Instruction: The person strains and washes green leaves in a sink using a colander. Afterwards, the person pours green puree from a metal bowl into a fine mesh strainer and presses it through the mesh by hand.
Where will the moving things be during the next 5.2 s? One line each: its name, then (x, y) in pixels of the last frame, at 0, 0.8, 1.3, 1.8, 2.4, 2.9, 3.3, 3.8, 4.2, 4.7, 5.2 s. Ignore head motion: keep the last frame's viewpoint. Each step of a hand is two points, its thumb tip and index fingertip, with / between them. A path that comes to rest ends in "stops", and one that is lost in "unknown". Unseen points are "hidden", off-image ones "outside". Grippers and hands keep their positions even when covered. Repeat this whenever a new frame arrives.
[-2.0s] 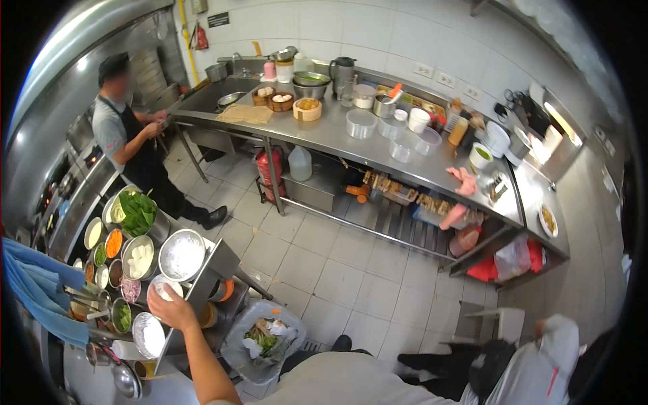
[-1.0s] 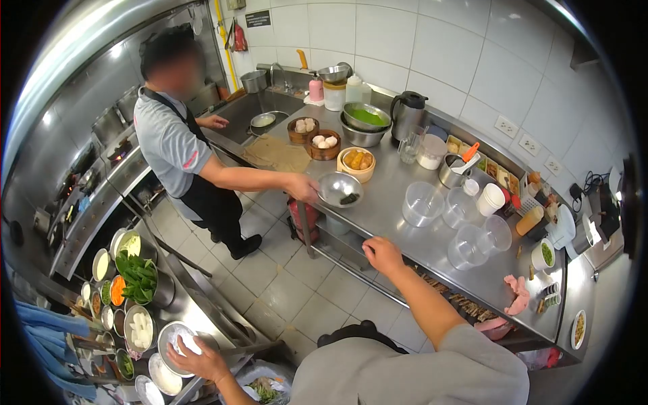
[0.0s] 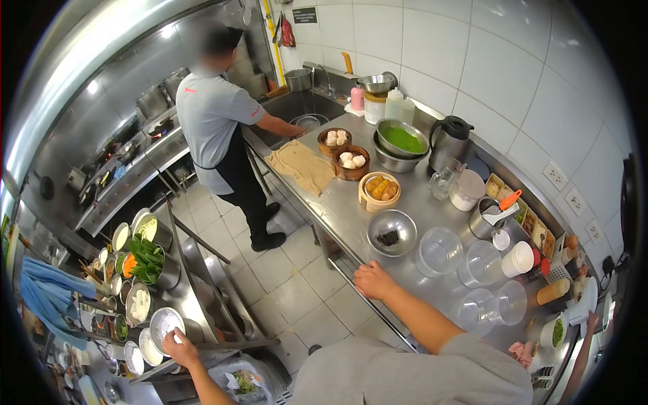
steel mixing bowl: (402, 138) (402, 138) (402, 138) (400, 137) (395, 118) (299, 110) (262, 115) (285, 118) (280, 127) (281, 136) (286, 117)
left hand: (176, 327)/(173, 330) (176, 328)/(175, 331) (175, 327)/(174, 331) (159, 301)/(154, 300) (182, 202)/(182, 200) (247, 119)/(252, 117) (247, 115)/(251, 115) (271, 116)/(277, 105) (269, 121)/(273, 111) (270, 123)/(275, 119) (270, 114)/(276, 104)
right hand: (357, 285)/(361, 283) (356, 284)/(361, 284) (369, 193)/(371, 185) (388, 149)/(401, 146) (377, 128)/(385, 125) (295, 118)/(295, 110) (269, 123)/(276, 112) (287, 131)/(295, 138) (309, 124)/(308, 134) (303, 117)/(308, 122) (283, 99)/(277, 104)

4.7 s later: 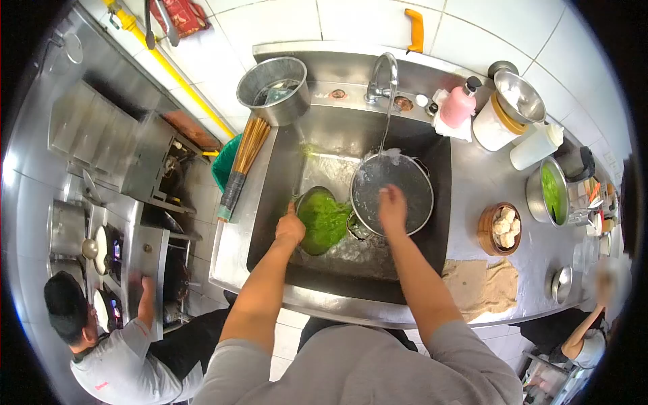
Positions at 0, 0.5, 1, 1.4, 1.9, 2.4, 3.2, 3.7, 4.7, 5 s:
steel mixing bowl: (319, 220) (319, 193) (311, 211) (314, 198) (308, 184) (392, 197) (385, 193) (387, 198) (417, 203) (410, 237)
left hand: (292, 221)/(286, 201) (298, 215)/(290, 186) (289, 230)/(292, 201) (298, 227)/(277, 202) (288, 219)/(285, 192) (369, 221)/(348, 195) (364, 217)/(341, 189) (359, 206)/(341, 184) (324, 269)/(316, 260) (343, 266)/(336, 250)
right hand: (384, 187)/(389, 185) (337, 184)/(314, 196) (397, 199)/(409, 193) (314, 215)/(294, 221) (372, 227)/(374, 213) (390, 216)/(392, 202) (367, 217)/(366, 203) (367, 226)/(375, 215) (445, 203)/(433, 201) (415, 247)/(411, 240)

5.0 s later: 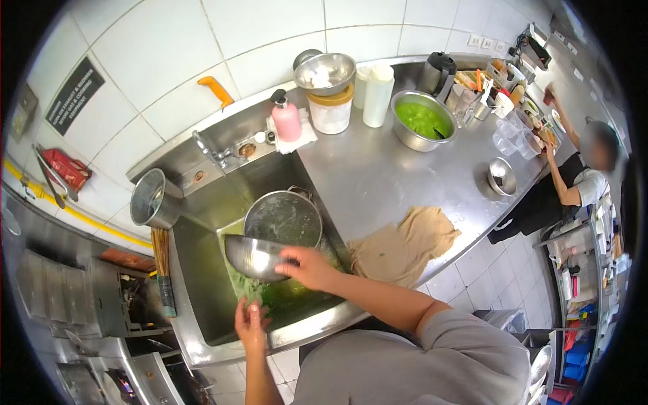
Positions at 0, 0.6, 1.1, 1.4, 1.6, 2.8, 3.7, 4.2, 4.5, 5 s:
steel mixing bowl: (258, 257) (218, 298) (250, 293) (249, 294) (249, 293) (233, 294) (235, 293) (238, 296) (236, 268) (277, 226)
small metal tongs: (437, 133) (438, 119) (439, 109) (439, 102) (437, 97) hidden (259, 233) (300, 214) (370, 206) (442, 232)
left hand: (252, 304)/(246, 295) (233, 330)/(200, 323) (247, 325)/(217, 308) (248, 325)/(218, 307) (248, 325)/(219, 307) (243, 323)/(212, 307) (243, 322)/(211, 308) (236, 323)/(209, 313) (241, 296)/(231, 287) (264, 246)/(257, 236)
right hand: (281, 260)/(279, 256) (416, 141)/(419, 137) (436, 124)/(441, 122) (447, 118)/(449, 120) (446, 117)/(449, 120) (305, 231)/(307, 228) (264, 210)/(257, 207) (320, 187)/(315, 179) (389, 194)/(390, 182) (462, 223)/(451, 214)

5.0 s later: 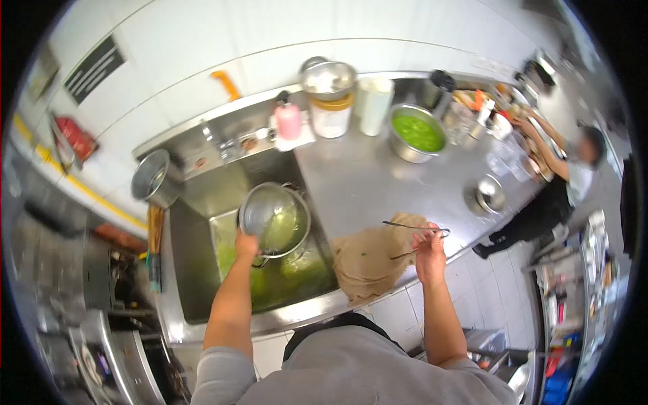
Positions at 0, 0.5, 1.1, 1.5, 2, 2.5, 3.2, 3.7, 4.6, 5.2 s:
steel mixing bowl: (267, 217) (259, 195) (324, 179) (343, 182) stops
small metal tongs: (417, 233) (472, 290) (471, 341) (425, 294) (341, 276) (383, 279) (537, 275) (537, 182) (514, 116) hidden
left hand: (252, 234)/(248, 224) (225, 206)/(228, 179) (306, 201)/(308, 190) (384, 287)/(399, 266) (325, 279)/(331, 260) (357, 271)/(369, 274) (523, 281)/(529, 264) (537, 191)/(539, 172) (506, 148)/(503, 134) (405, 271)/(395, 261)
right hand: (441, 230)/(431, 221) (481, 296)/(480, 286) (494, 353)/(491, 343) (450, 293)/(440, 282) (372, 229)/(361, 242) (397, 243)/(398, 248) (546, 261)/(547, 262) (532, 251)/(543, 242) (518, 285)/(519, 284) (485, 283)/(486, 273)

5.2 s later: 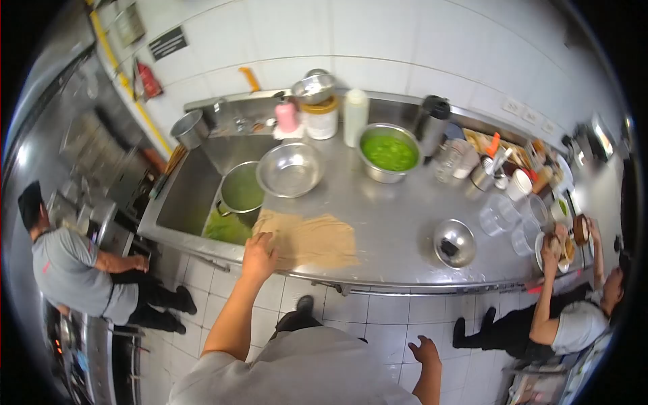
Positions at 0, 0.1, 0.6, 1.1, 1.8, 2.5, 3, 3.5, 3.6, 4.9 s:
left hand: (276, 247)/(271, 232) (268, 259)/(263, 247) (239, 262)/(240, 257) (282, 251)/(287, 235) (443, 333)/(453, 324) (509, 376)/(513, 376) outside outside/(505, 403) outside unknown
right hand: (409, 344)/(421, 337) (398, 332)/(410, 322) (311, 266)/(317, 260) (355, 329)/(373, 322) outside outside outside unknown

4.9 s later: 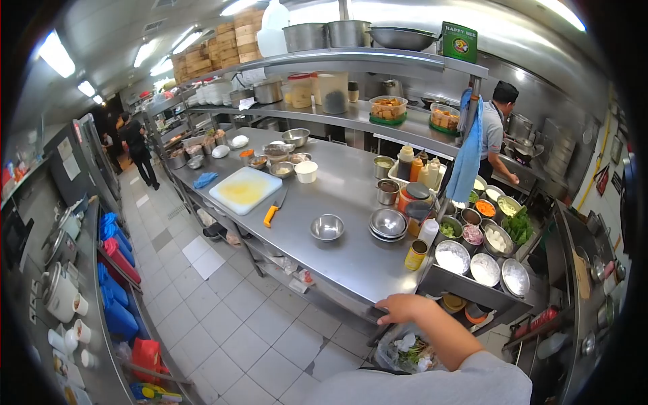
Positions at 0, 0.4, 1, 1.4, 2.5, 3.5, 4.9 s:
large shiny steel bowl: (403, 33) (403, 33) (389, 29) (390, 4) (273, 243) (371, 283) (387, 298)
left hand: (269, 404)/(261, 403) outside (267, 387)/(262, 389) (261, 385)/(258, 388) (260, 267)/(269, 266) (232, 307)/(235, 309) (254, 314)/(254, 315)
right hand: (380, 321)/(378, 304) (355, 143)/(353, 136) (380, 27)/(390, 25) (388, 12)/(392, 5) (293, 263)/(289, 262) (365, 285)/(371, 279) (371, 318)/(374, 316)

